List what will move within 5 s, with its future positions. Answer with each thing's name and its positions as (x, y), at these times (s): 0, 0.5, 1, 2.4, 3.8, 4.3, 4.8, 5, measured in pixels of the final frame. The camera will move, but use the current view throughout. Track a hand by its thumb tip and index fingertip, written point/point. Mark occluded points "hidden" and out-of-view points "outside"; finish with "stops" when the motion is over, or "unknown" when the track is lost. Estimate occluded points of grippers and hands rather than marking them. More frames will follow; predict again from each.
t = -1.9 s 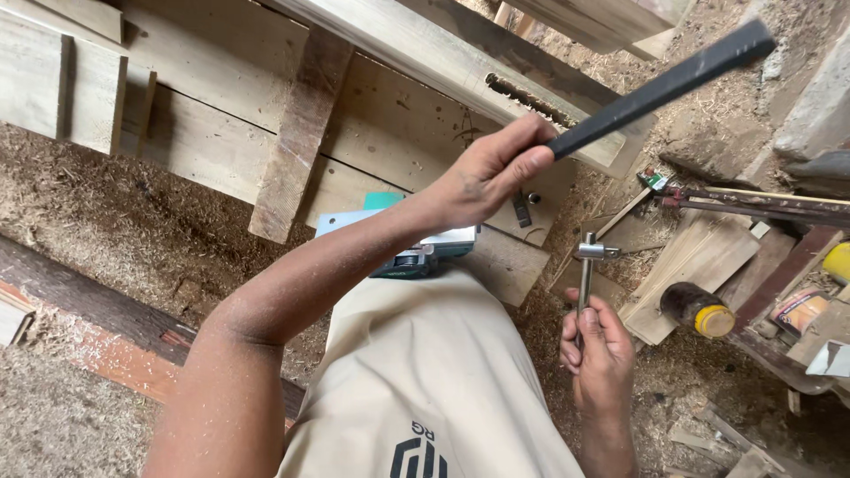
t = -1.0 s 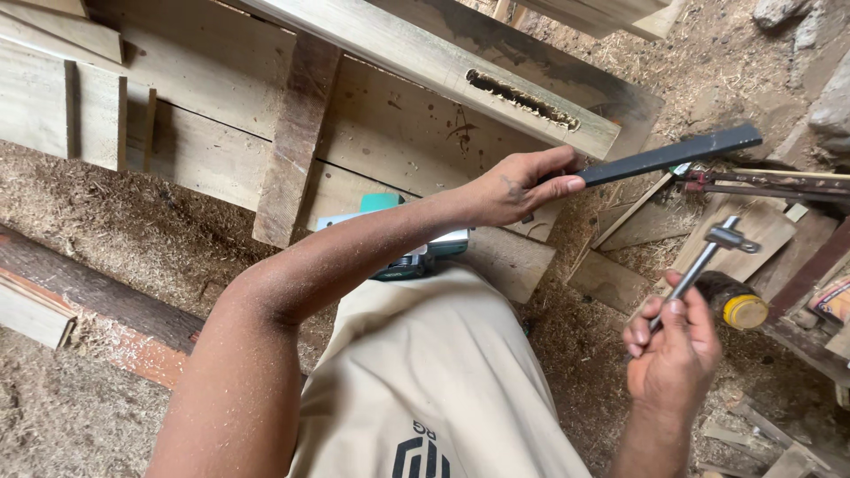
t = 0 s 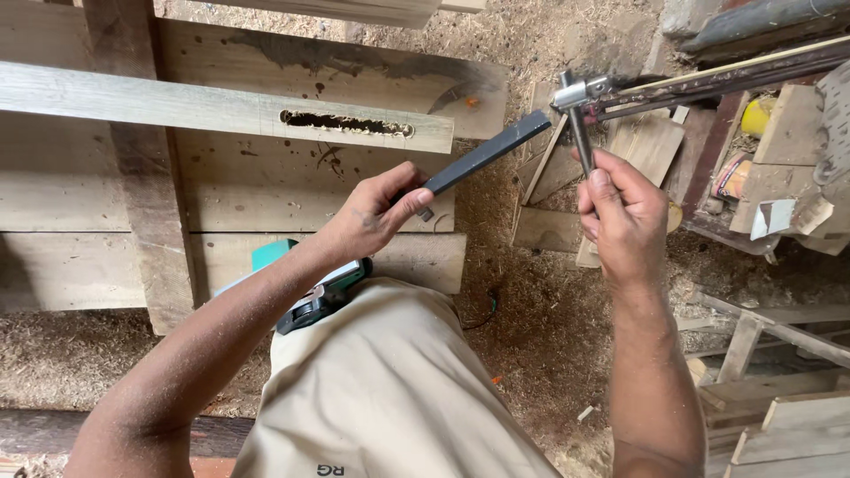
long flat black metal bar: (471, 162) (473, 165) (484, 151) (222, 200) stops
silver T-handle socket wrench: (578, 122) (652, 130) hidden (377, 213) (352, 210) stops
left hand: (429, 196)/(423, 198) (429, 199)/(424, 202) (424, 188)/(409, 192) (260, 288)/(248, 281) (299, 321)/(294, 302) (305, 323)/(302, 298) stops
right hand: (595, 174)/(580, 152) (670, 166)/(648, 159) (695, 205)/(684, 223) (384, 233)/(374, 227) (344, 259)/(335, 236) stops

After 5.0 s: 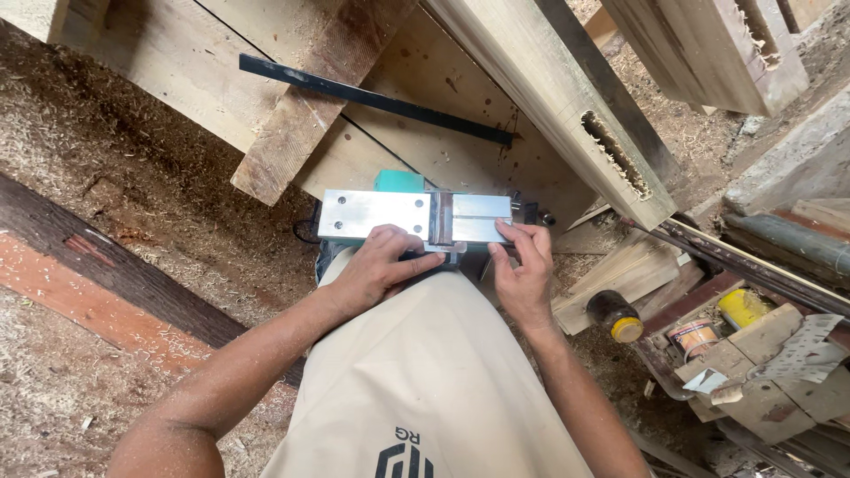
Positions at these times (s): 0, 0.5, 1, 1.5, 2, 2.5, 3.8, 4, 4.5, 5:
right hand: (493, 246)/(500, 224) (494, 239)/(504, 216) (457, 239)/(433, 190) (454, 242)/(426, 182) (456, 243)/(426, 181) (455, 242)/(418, 182) (458, 243)/(432, 185) (456, 242)/(431, 186) (469, 212)/(441, 176) (457, 218)/(441, 180)

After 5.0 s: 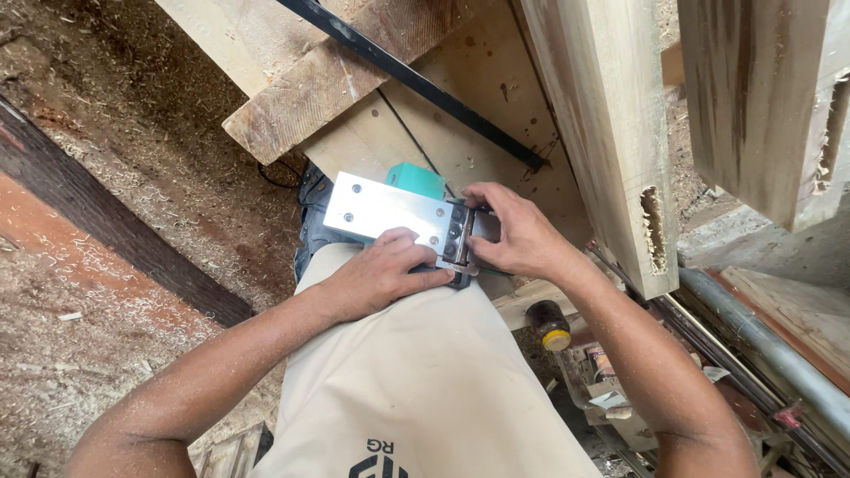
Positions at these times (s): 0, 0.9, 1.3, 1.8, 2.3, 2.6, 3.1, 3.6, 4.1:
green electric planer with silver sole: (424, 226) (423, 226) (424, 226) (428, 227) (439, 236) (439, 237) (444, 235) (433, 231) (461, 243)
left hand: (419, 289)/(450, 279) (420, 287)/(453, 277) (419, 287)/(454, 278) (414, 286)/(449, 276) (422, 293)/(461, 281) (416, 282)/(464, 280) (426, 289)/(460, 281) (416, 285)/(453, 278) (410, 272)/(458, 278)
right hand: (475, 240)/(469, 196) (477, 217)/(471, 207) (477, 238)/(469, 192) (544, 224)/(544, 218) (502, 252)/(508, 249) (515, 252)/(521, 254) (535, 265)/(543, 268) (537, 258)/(504, 240) (549, 269)/(528, 254)

